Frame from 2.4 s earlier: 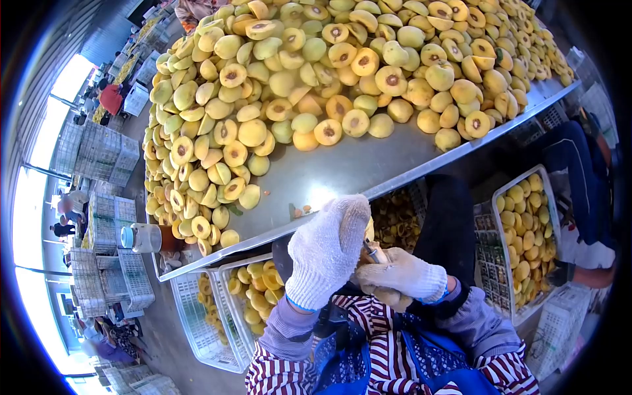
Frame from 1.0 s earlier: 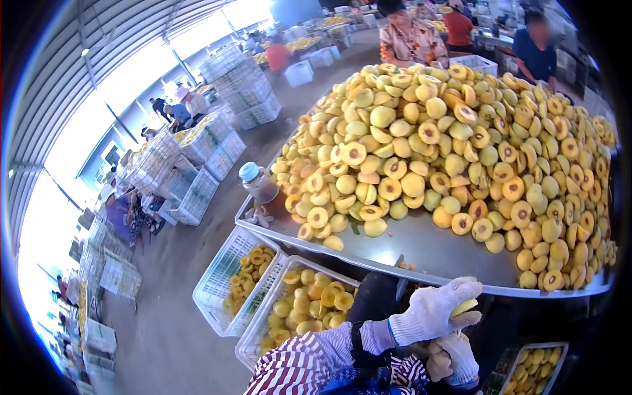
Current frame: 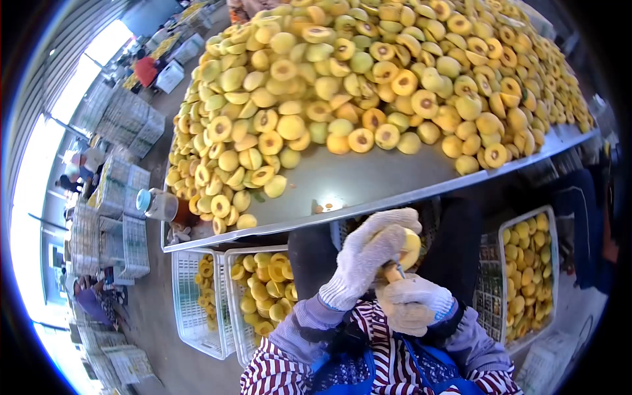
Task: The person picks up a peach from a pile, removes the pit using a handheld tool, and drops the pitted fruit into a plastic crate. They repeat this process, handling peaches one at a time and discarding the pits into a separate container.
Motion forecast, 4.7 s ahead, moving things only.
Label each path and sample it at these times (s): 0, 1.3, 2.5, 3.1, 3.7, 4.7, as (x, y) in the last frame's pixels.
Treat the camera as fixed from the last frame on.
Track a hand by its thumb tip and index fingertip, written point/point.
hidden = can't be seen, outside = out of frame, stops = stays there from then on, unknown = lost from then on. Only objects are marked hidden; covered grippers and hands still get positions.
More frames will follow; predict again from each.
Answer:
metal pitting tool: (394, 272) (392, 255) (361, 265) (344, 272) (335, 277) (334, 281)
yellow peach half: (407, 248) (337, 295) hidden hidden hidden hidden
peach pit with flesh scrap: hidden (393, 238) (359, 255) (342, 261) (332, 267) (331, 269)
left hand: (401, 232)/(412, 217) (297, 274)/(336, 246) (290, 322)/(284, 308) (296, 347)/(275, 339) (262, 355)/(248, 355) (272, 320)/(269, 315)
right hand: (390, 281)/(403, 302) (374, 266)/(372, 264) (353, 279)/(356, 282) (339, 284)/(342, 287) (330, 289)/(334, 292) (329, 292)/(333, 294)

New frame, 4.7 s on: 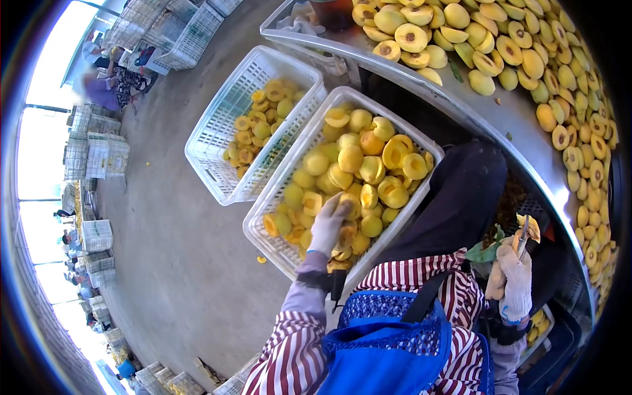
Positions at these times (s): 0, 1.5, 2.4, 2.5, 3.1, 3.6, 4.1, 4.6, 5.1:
metal pitting tool: (521, 240) (527, 242) (537, 255) (555, 257) (554, 270) (548, 261) (542, 251) (532, 248) (525, 246)
peach pit with flesh scrap: (530, 227) (535, 230) (547, 244) (564, 247) (568, 258) hidden hidden hidden hidden
green leaf sprig: (485, 250) (485, 250) (489, 249) (496, 219) hidden hidden hidden hidden hidden
pitted yellow peach half: hidden hidden hidden hidden hidden hidden (351, 140) (365, 141) (364, 115)
left hand: (347, 206)/(340, 196) (331, 244)/(324, 232) (499, 259)/(519, 230) (513, 233)/(524, 214) (562, 258)/(570, 238) (568, 259)/(575, 248) (359, 166)/(355, 144) (345, 137)/(369, 128) (375, 134)/(371, 120)
right hand: (505, 246)/(500, 249) (511, 247)/(506, 249) (522, 261)/(517, 258) (540, 260)/(534, 254) (540, 272)/(540, 268) (532, 271)/(530, 271) (530, 257)/(528, 262) (520, 254)/(518, 259) (511, 254)/(510, 258)

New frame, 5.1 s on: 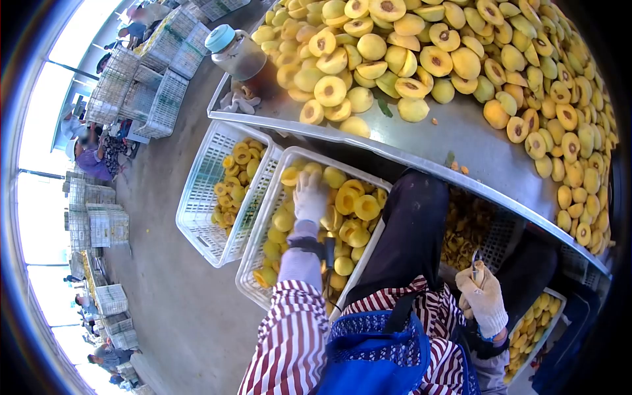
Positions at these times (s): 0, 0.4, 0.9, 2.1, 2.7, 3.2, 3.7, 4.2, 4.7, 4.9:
metal pitting tool: (477, 268) (477, 265) (578, 231) (562, 206) (562, 206) (561, 207) (565, 238) (565, 269) (521, 283) (520, 283)
orange peach half: hidden hidden hidden hidden (524, 157) (537, 147) (541, 230) (520, 241) (533, 259) (526, 263)
orange peach half: hidden hidden hidden (498, 185) (479, 170) stops
left hand: (325, 186)/(319, 174) (332, 201)/(316, 184) (365, 180)/(366, 141) (560, 150)/(560, 131) (530, 154)/(525, 136) (544, 142)/(530, 130) (545, 228)/(538, 190) (529, 244)/(525, 208) (539, 233)/(539, 215) (534, 240)/(529, 218)
right hand: (461, 280)/(462, 282) (461, 276)/(463, 281) (564, 234)/(562, 242) (555, 207)/(550, 211) (557, 209)/(552, 213) (554, 208)/(550, 210) (556, 246)/(548, 242) (551, 282)/(545, 265) (509, 305)/(510, 291) (510, 304)/(512, 290)

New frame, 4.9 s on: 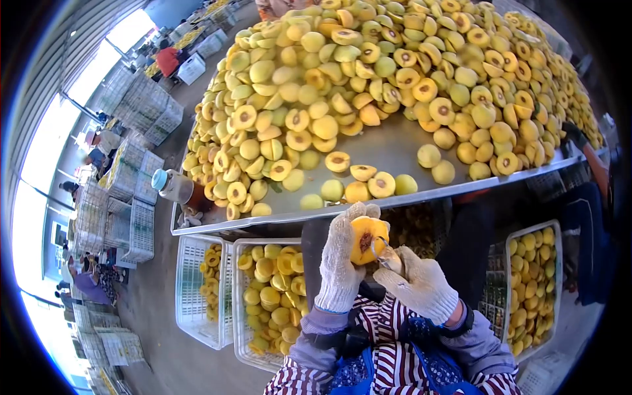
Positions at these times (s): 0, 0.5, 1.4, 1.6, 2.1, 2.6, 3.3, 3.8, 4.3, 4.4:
metal pitting tool: (387, 256) (391, 267) (407, 283) (405, 300) (398, 270) (410, 250) (399, 261) (407, 273) (401, 265) (396, 266)
orange peach half: (367, 240) (392, 244) (418, 258) (389, 246) hidden hidden hidden hidden hidden hidden
pale green peach half: (332, 190) (332, 190) (332, 190) (332, 190) (332, 188) (350, 185) (400, 237) (421, 254) (272, 242) (250, 239)
left hand: (338, 223)/(359, 208) (386, 226)/(386, 212) (412, 251)/(415, 233) (369, 216)/(393, 219) (340, 203)/(335, 187) (342, 175)/(352, 167) (392, 227)/(402, 211) (415, 227)/(431, 234) (296, 220)/(289, 213) (325, 204)/(305, 201)
right hand: (377, 276)/(391, 265) (379, 282)/(391, 269) (401, 304)/(403, 317) (403, 330)/(401, 334) (394, 288)/(398, 296) (400, 264)/(398, 260) (387, 275)/(396, 267) (404, 295)/(400, 309) (394, 284)/(398, 289) (389, 284)/(393, 287)

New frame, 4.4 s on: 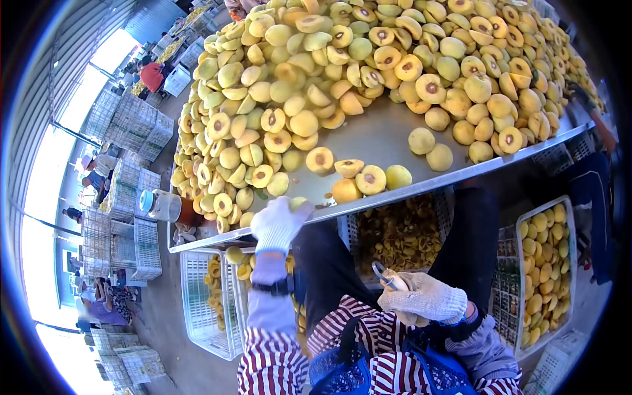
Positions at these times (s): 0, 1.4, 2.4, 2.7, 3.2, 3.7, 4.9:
metal pitting tool: (388, 277) (403, 268) (413, 271) (391, 287) (395, 262) (400, 245) (408, 229)
pale green peach half: (298, 204) (389, 245) (423, 246) (392, 243) hidden hidden hidden
orange peach half: (347, 191) (347, 191) (347, 191) (347, 191) (347, 191) (347, 191) (398, 204)
yellow peach half: (319, 160) (319, 160) (319, 160) (319, 160) (319, 160) (317, 152) (330, 134)
left hand: (308, 210)/(288, 207) (393, 238)/(395, 214) (406, 227)/(431, 223) (353, 204)/(392, 209) (321, 217)/(311, 204) (342, 167)/(333, 161) (378, 180)/(395, 170)
right hand: (380, 299)/(386, 300) (385, 279)/(381, 282) (408, 292)/(405, 317) (395, 313)/(395, 324) (388, 292)/(396, 302) (385, 265)/(386, 263) (391, 239)/(395, 241)

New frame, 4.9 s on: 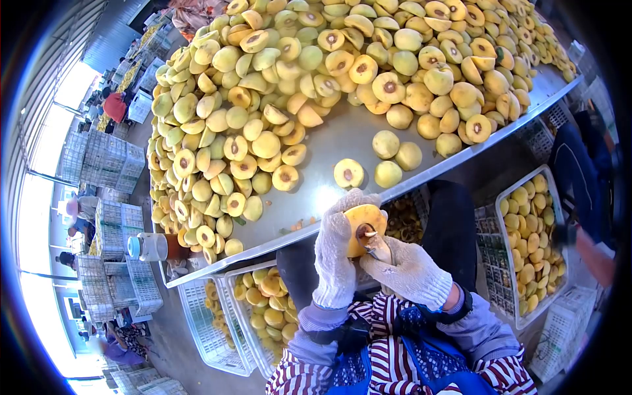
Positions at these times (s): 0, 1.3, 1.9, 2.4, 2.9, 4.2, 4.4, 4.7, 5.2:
metal pitting tool: (378, 248) (371, 263) (370, 245) (376, 256) (374, 292) (378, 237) (376, 244) (377, 256) (392, 253)
yellow peach half: (285, 178) (290, 171) (351, 229) (363, 236) (382, 267) hidden hidden hidden hidden
yellow peach half: (294, 154) (294, 154) (294, 154) (294, 154) (294, 154) (344, 197) (363, 225) (374, 241) (387, 242)
left hand: (337, 219)/(356, 197) (298, 171)/(279, 169) (326, 207)/(349, 202) (343, 208)/(373, 210) (351, 248)/(388, 235) (335, 174)/(344, 178) (342, 195)/(367, 204) (353, 210)/(378, 214) (340, 212)/(379, 202)
right hand: (362, 263)/(368, 259) (360, 286)/(367, 285) (356, 261)/(361, 255) (361, 274)/(371, 285) (370, 318)/(375, 326) (367, 257)/(370, 260) (362, 261)/(365, 258) (366, 273)/(373, 267) (378, 273)/(380, 273)

